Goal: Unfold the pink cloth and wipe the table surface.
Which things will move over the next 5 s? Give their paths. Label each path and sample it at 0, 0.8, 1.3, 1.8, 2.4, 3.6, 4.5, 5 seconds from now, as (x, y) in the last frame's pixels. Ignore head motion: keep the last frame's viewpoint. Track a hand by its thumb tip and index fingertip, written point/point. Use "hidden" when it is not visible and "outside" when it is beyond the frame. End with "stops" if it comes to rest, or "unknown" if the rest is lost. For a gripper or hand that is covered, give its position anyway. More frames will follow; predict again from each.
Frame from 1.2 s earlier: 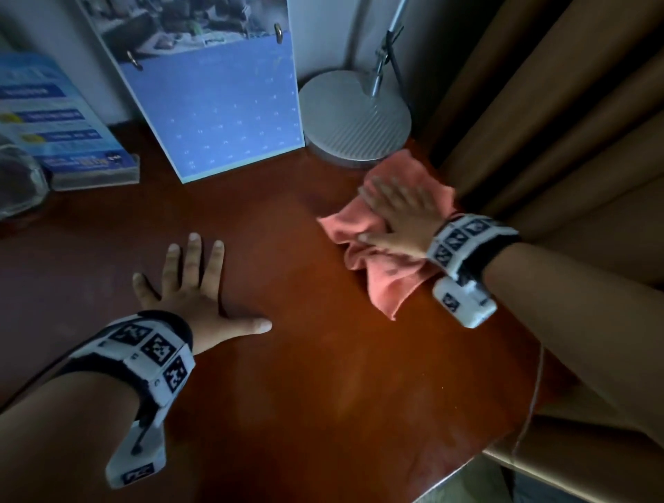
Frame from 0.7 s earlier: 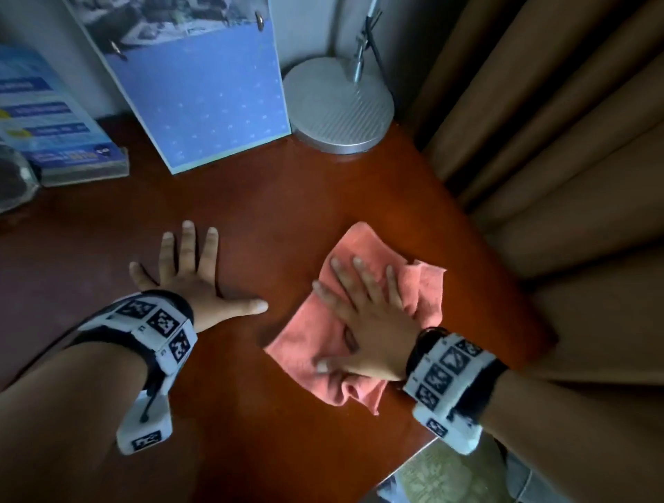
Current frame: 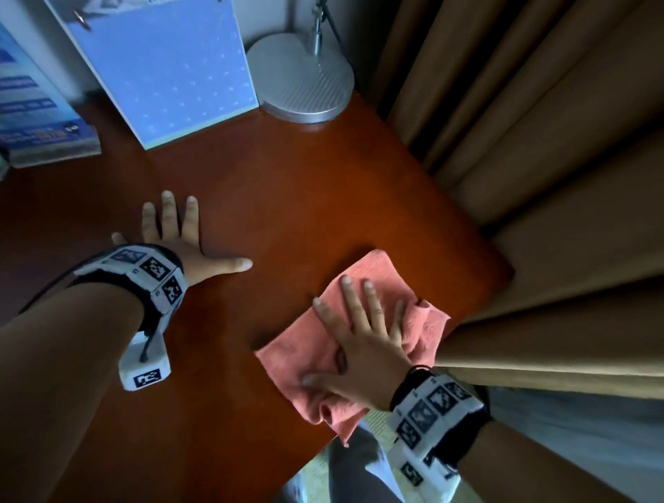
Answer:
pink cloth: (353, 340) (377, 337) (328, 331) (329, 222) (361, 179) (343, 344) (440, 282) (358, 250)
right hand: (303, 379)/(317, 295) (332, 366)/(368, 285) (270, 340)/(282, 264) (277, 217)/(296, 162) (317, 166)/(340, 119) (286, 346)/(351, 289) (389, 269)/(427, 220) (303, 236)/(317, 194)

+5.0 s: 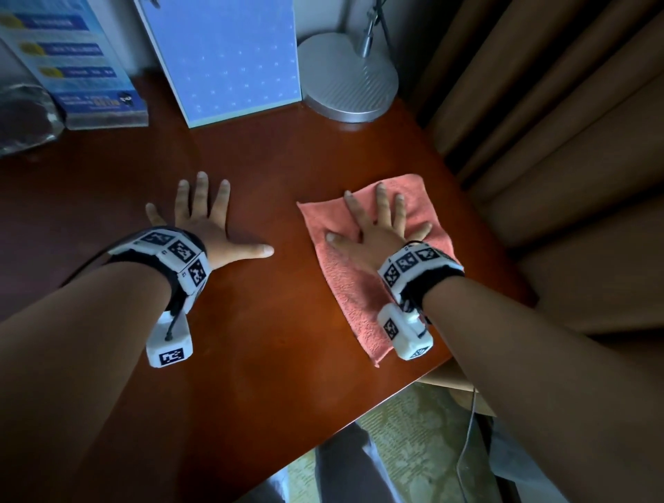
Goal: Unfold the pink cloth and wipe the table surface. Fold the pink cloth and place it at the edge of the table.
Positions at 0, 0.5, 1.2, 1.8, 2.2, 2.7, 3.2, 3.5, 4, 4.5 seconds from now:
pink cloth: (379, 254) (435, 277) (392, 358) outside hidden hidden hidden hidden outside outside
left hand: (276, 248)/(225, 181) (275, 249)/(224, 182) (299, 294)/(270, 226) unknown
right hand: (326, 232)/(346, 193) (405, 252)/(429, 218) (366, 360)/(371, 349) unknown

